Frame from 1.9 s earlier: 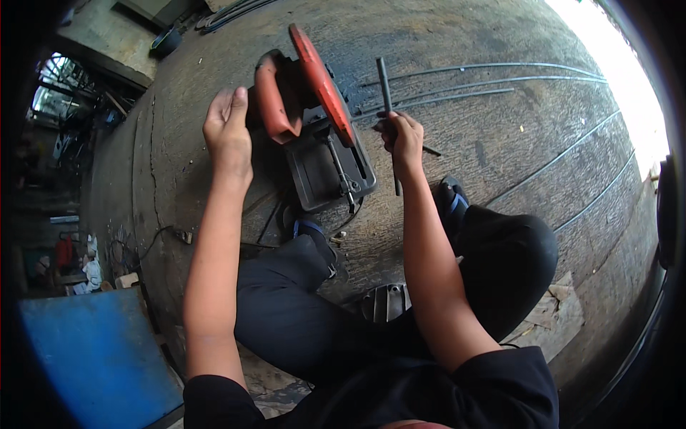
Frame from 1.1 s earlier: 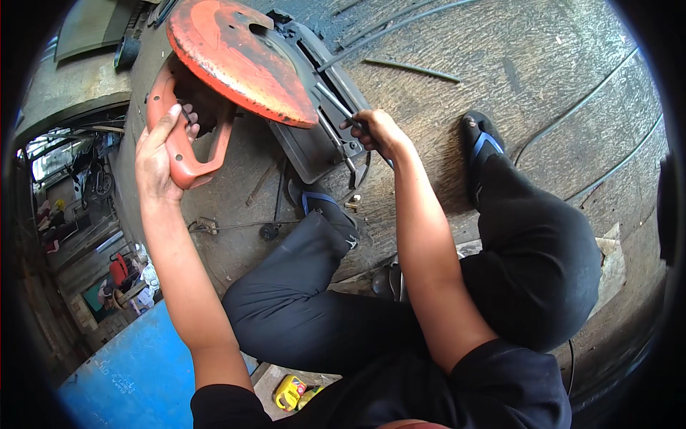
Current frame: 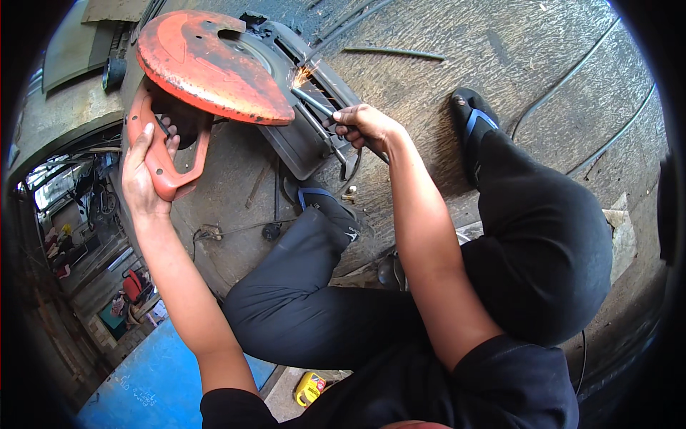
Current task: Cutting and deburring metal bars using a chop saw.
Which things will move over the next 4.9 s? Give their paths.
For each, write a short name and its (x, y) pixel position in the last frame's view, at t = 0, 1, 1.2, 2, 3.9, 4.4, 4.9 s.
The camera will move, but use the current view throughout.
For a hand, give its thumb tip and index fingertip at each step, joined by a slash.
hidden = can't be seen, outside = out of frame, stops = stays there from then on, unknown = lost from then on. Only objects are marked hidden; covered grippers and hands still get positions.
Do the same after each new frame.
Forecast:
right hand: (334, 115)/(328, 124) (328, 117)/(325, 124) (325, 117)/(324, 124) (333, 107)/(337, 98) (326, 110)/(329, 110) (338, 104)/(328, 120) (328, 112)/(325, 132)

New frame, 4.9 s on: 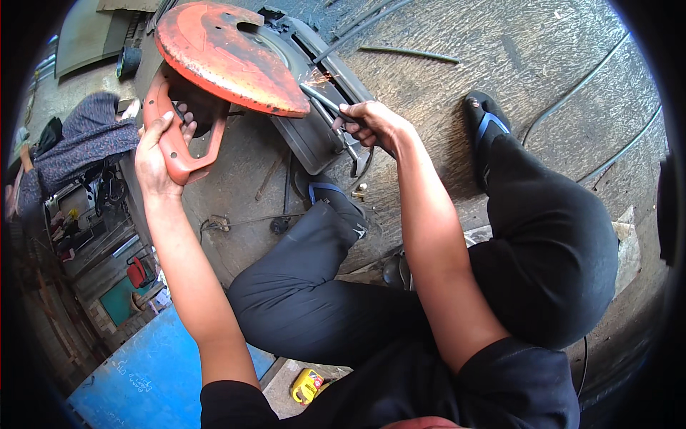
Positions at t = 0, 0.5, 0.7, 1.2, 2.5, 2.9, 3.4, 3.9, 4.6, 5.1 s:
right hand: (342, 108)/(338, 127) (339, 109)/(336, 128) (339, 110)/(339, 128) (337, 112)/(339, 127) (333, 113)/(339, 117) (335, 111)/(341, 113) (337, 113)/(346, 113) (354, 107)/(346, 122) (340, 111)/(338, 121) (338, 112)/(340, 115)

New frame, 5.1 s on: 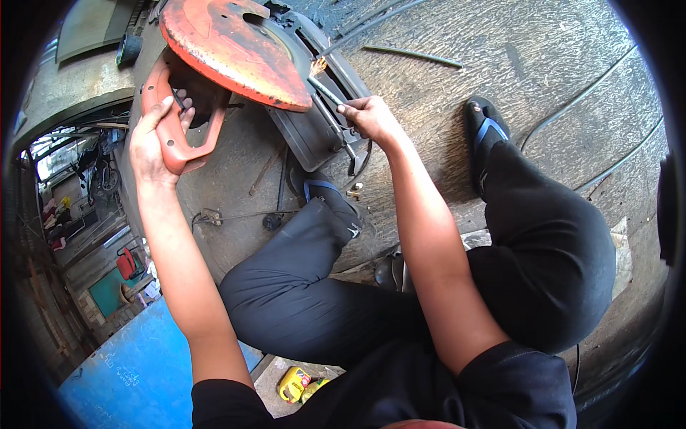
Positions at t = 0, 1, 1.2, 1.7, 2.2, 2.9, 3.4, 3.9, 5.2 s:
short metal bar: (356, 116) (352, 117) (353, 118) (355, 119) (353, 115) (354, 116) (355, 115) (357, 114) (367, 48)
right hand: (339, 110)/(341, 113) (342, 104)/(333, 119) (341, 105)/(334, 117) (336, 112)/(336, 113) (348, 104)/(340, 115) (341, 110)/(339, 110) (342, 110)/(342, 102) (350, 104)/(341, 113) (338, 55)/(342, 47)

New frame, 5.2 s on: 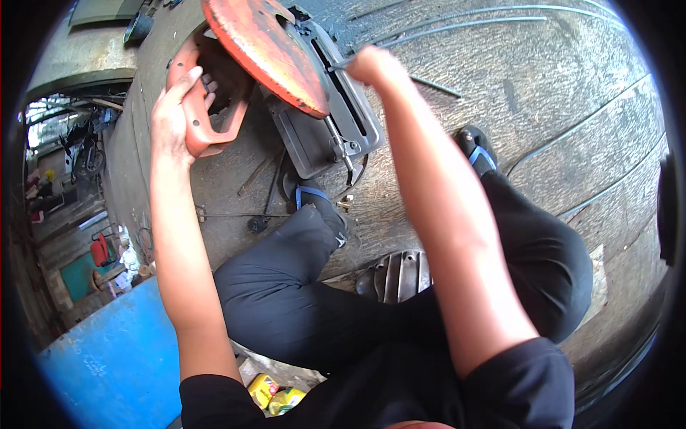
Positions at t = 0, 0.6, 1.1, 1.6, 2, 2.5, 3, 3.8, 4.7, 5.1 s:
short metal bar: (381, 69) (395, 56) (378, 65) (351, 73) (351, 71) (389, 110) (378, 113) (382, 123) (369, 135) (364, 137)
orange chop saw: (264, 75) (264, 87) (265, 98) stops
left hand: (193, 71)/(196, 65) (191, 83)/(192, 74) (180, 81)/(177, 80) (180, 82)/(177, 79) (176, 84)/(175, 82) (183, 80)/(183, 78) stops
right hand: (353, 71)/(357, 64) (372, 59)/(373, 54) (359, 69)/(364, 64) (361, 66)/(363, 62) (363, 65)/(370, 64) (372, 104)/(369, 105) (359, 108)/(358, 105) (363, 104)/(357, 112) (351, 122)/(348, 129) (347, 126)/(348, 123)

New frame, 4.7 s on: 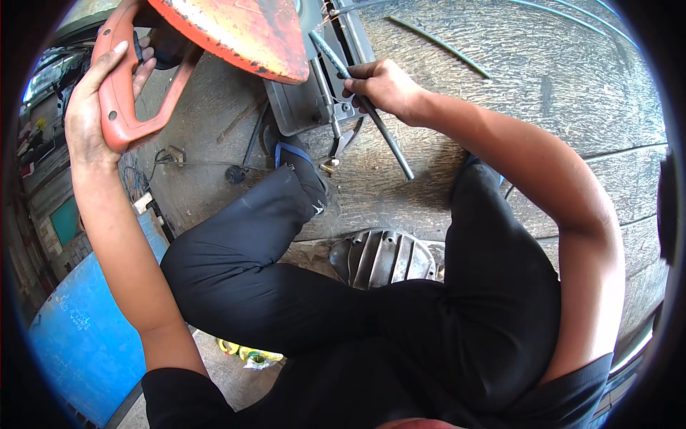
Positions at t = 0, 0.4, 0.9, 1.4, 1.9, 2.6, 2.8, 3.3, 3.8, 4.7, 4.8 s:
short metal bar: (366, 102) (359, 103) (404, 44) (406, 35) (404, 24) (392, 3) (390, 5) (389, 5) (397, 6) (389, 34) (388, 34)
orange chop saw: (230, 47) (230, 48) (231, 47) (230, 48) (230, 48) (229, 50) (230, 49) (229, 48) (229, 47) (215, 31) (215, 31)
left hand: (118, 47)/(130, 39) (119, 45)/(129, 37) (120, 48)/(130, 41) (118, 48)/(131, 40) (116, 47)/(127, 35) (114, 48)/(126, 38) (114, 47)/(126, 36) (114, 46)/(126, 38) (114, 46)/(126, 37) (126, 44)/(142, 29) (126, 43)/(142, 29)
right hand: (345, 83)/(341, 90) (340, 87)/(343, 81) (372, 36)/(372, 34) (371, 26)/(372, 23) (372, 21)/(371, 15) (376, 11)/(375, 13) (374, 11)/(371, 13) (376, 15)/(372, 14) (370, 18)/(358, 16) (400, 20)/(372, 38) (400, 23)/(371, 41)

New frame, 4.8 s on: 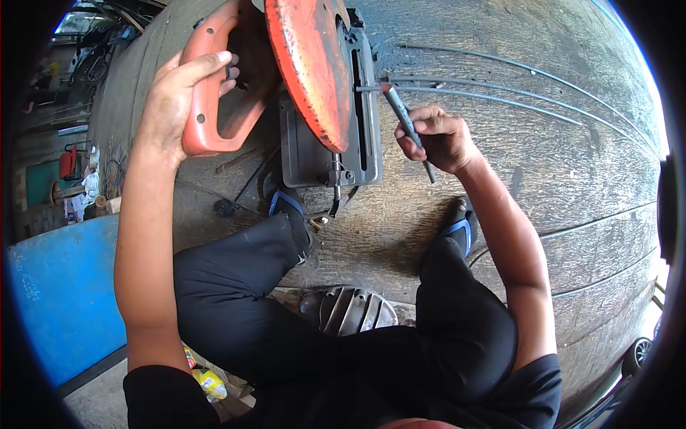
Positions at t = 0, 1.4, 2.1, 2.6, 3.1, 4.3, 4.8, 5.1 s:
short metal bar: (412, 131) (397, 157) (424, 136) (422, 148) (411, 154) (407, 139) (409, 131) (414, 122)
right hand: (422, 125)/(398, 133) (375, 137)/(371, 139) (428, 128)/(419, 128) (437, 149)/(418, 144) (408, 164)/(406, 148) (383, 127)/(378, 134) (382, 122)/(380, 122) (385, 120)/(382, 115)

